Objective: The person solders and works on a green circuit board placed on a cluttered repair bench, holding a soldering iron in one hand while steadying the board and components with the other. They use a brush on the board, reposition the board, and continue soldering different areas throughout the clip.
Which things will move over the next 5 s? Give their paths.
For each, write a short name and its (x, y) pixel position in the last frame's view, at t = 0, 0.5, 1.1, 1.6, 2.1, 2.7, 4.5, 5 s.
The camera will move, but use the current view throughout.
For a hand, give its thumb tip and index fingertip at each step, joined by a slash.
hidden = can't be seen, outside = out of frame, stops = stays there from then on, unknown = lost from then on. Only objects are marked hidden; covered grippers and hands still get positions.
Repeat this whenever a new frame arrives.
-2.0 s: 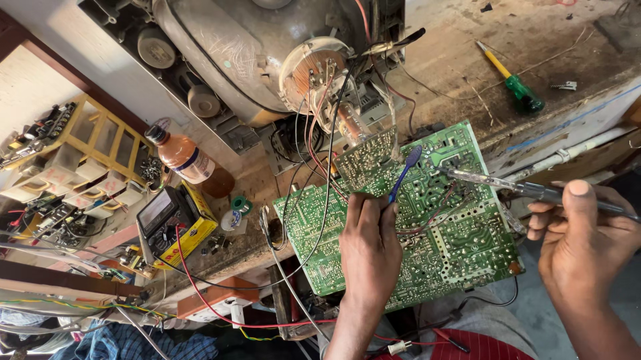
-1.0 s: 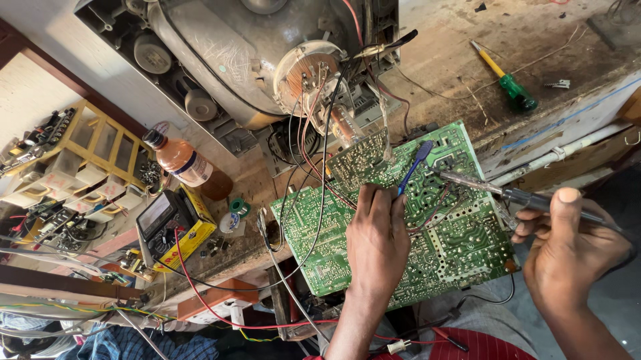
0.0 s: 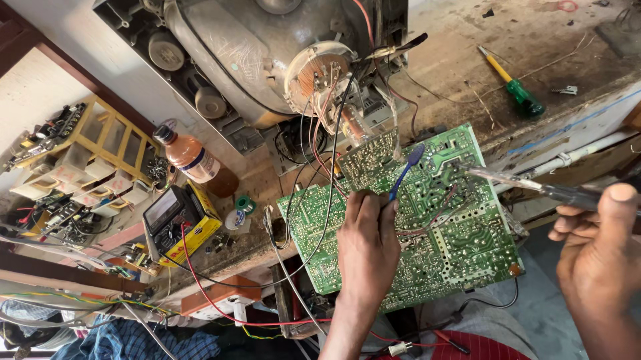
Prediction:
soldering iron with black handle: (556, 193) (522, 199) (489, 221) (494, 220) (567, 218) (522, 216) hidden hidden
blue toothbrush: (395, 188) (386, 194) (387, 194) (403, 184) (404, 197) (394, 201) hidden hidden
left hand: (390, 206)/(385, 206) (383, 210)/(377, 209) (385, 209)/(379, 210) (401, 200)/(393, 196) (393, 220)/(398, 207) (390, 218)/(384, 214) unknown
right hand: (615, 209)/(583, 216) (561, 202)/(550, 206) (495, 247)/(506, 223) (500, 239)/(519, 221) (573, 240)/(573, 236) (548, 227)/(552, 222) unknown

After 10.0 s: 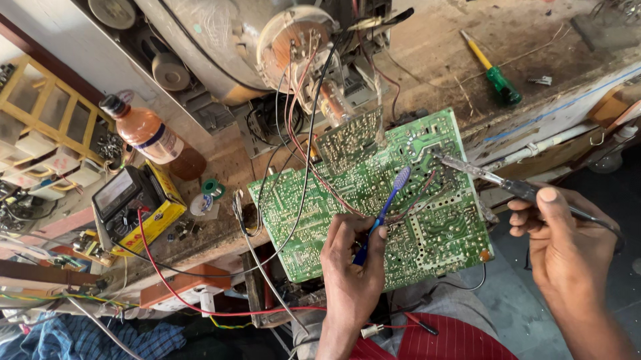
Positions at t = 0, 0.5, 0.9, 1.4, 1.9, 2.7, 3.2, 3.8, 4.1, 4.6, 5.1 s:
soldering iron with black handle: (518, 188) (515, 194) (511, 198) (503, 203) (513, 196) (633, 173) (536, 187) (520, 187) (519, 181) (515, 184) (620, 171)
blue toothbrush: (382, 214) (384, 208) (390, 192) (404, 176) (407, 169) (435, 188) (395, 168) (393, 173) (404, 169) (408, 166) (405, 170)
left hand: (382, 229)/(372, 227) (383, 221)/(373, 219) (387, 205)/(378, 203) (399, 193)/(391, 187) (403, 185)/(396, 179) (403, 204)/(412, 195) (394, 189)/(392, 189) (387, 194)/(383, 190) (397, 191)/(393, 187) (402, 185)/(398, 182) (407, 200)/(414, 194)
right hand: (546, 193)/(533, 198) (544, 202)/(528, 209) (539, 208)/(528, 207) (512, 220)/(531, 197) (522, 214)/(540, 187) (607, 202)/(613, 191) (559, 205)/(566, 187) (540, 201)/(548, 182) (532, 200)/(550, 174) (525, 200)/(543, 177) (589, 186)/(590, 173)

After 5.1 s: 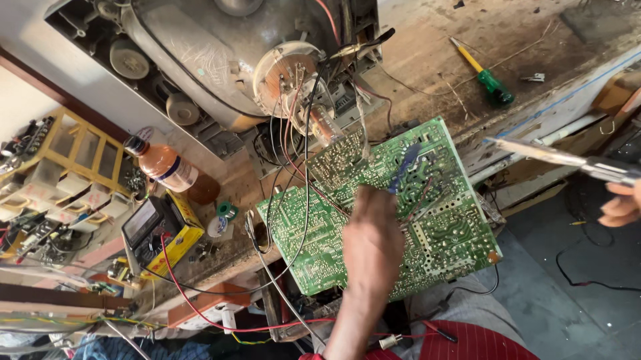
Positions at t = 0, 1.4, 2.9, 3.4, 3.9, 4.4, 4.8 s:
soldering iron with black handle: (601, 169) (526, 177) (512, 183) (516, 168) (509, 158) stops
blue toothbrush: (395, 184) (365, 196) (365, 197) (367, 196) (373, 188) (376, 185) (376, 182)
left hand: (400, 212)/(405, 206) (364, 213)/(359, 213) (364, 214)/(358, 214) (365, 213)/(359, 212) (372, 205)/(366, 205) (373, 202)/(367, 203) (374, 200)/(368, 198)
right hand: (573, 186)/(575, 173) (559, 179)/(551, 188) (542, 184)/(535, 191) (549, 172)/(540, 181) (542, 161)/(530, 167) (543, 160)/(533, 170) (542, 157)/(532, 164)

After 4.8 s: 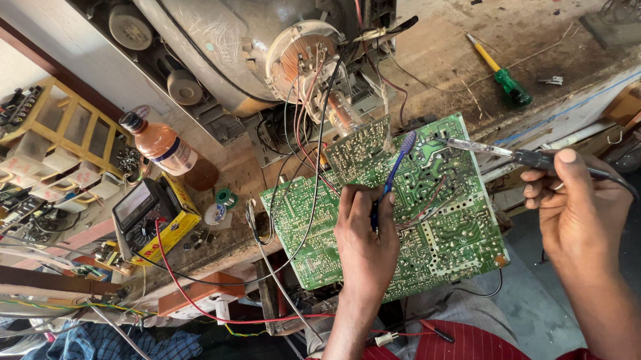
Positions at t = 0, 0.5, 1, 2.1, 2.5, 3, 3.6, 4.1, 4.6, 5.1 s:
soldering iron with black handle: (528, 158) (530, 155) (531, 155) (530, 156) (533, 155) (533, 156) (567, 156) (530, 161) (527, 162) (526, 164)
blue toothbrush: (391, 178) (402, 168) (405, 161) (404, 162) (405, 162) (407, 160) (402, 170) (393, 167) (401, 163) (408, 157)
left hand: (387, 197)/(380, 195) (399, 188)/(392, 186) (401, 181)/(395, 179) (401, 180)/(394, 176) (401, 179)/(395, 176) (404, 191)/(403, 181) (405, 193)/(400, 193) (388, 188)/(383, 184) (398, 183)/(392, 179) (407, 174)/(402, 172)
right hand: (563, 162)/(551, 169) (564, 158)/(552, 167) (565, 158)/(551, 167) (564, 158)/(550, 164) (566, 157)/(553, 165) (582, 160)/(569, 171) (608, 164)/(589, 176) (563, 165)/(547, 170) stops

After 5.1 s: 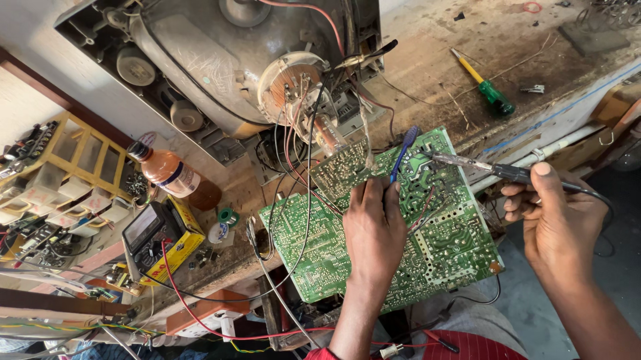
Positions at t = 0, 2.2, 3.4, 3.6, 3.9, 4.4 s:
soldering iron with black handle: (509, 172) hidden (609, 199) (609, 202) (603, 247) outside
blue toothbrush: (395, 171) (231, 225) (254, 240) stops
left hand: (394, 187)/(389, 185) (234, 236)/(227, 226) outside/(504, 355) outside/(500, 354) outside/(498, 330) outside/(403, 346)

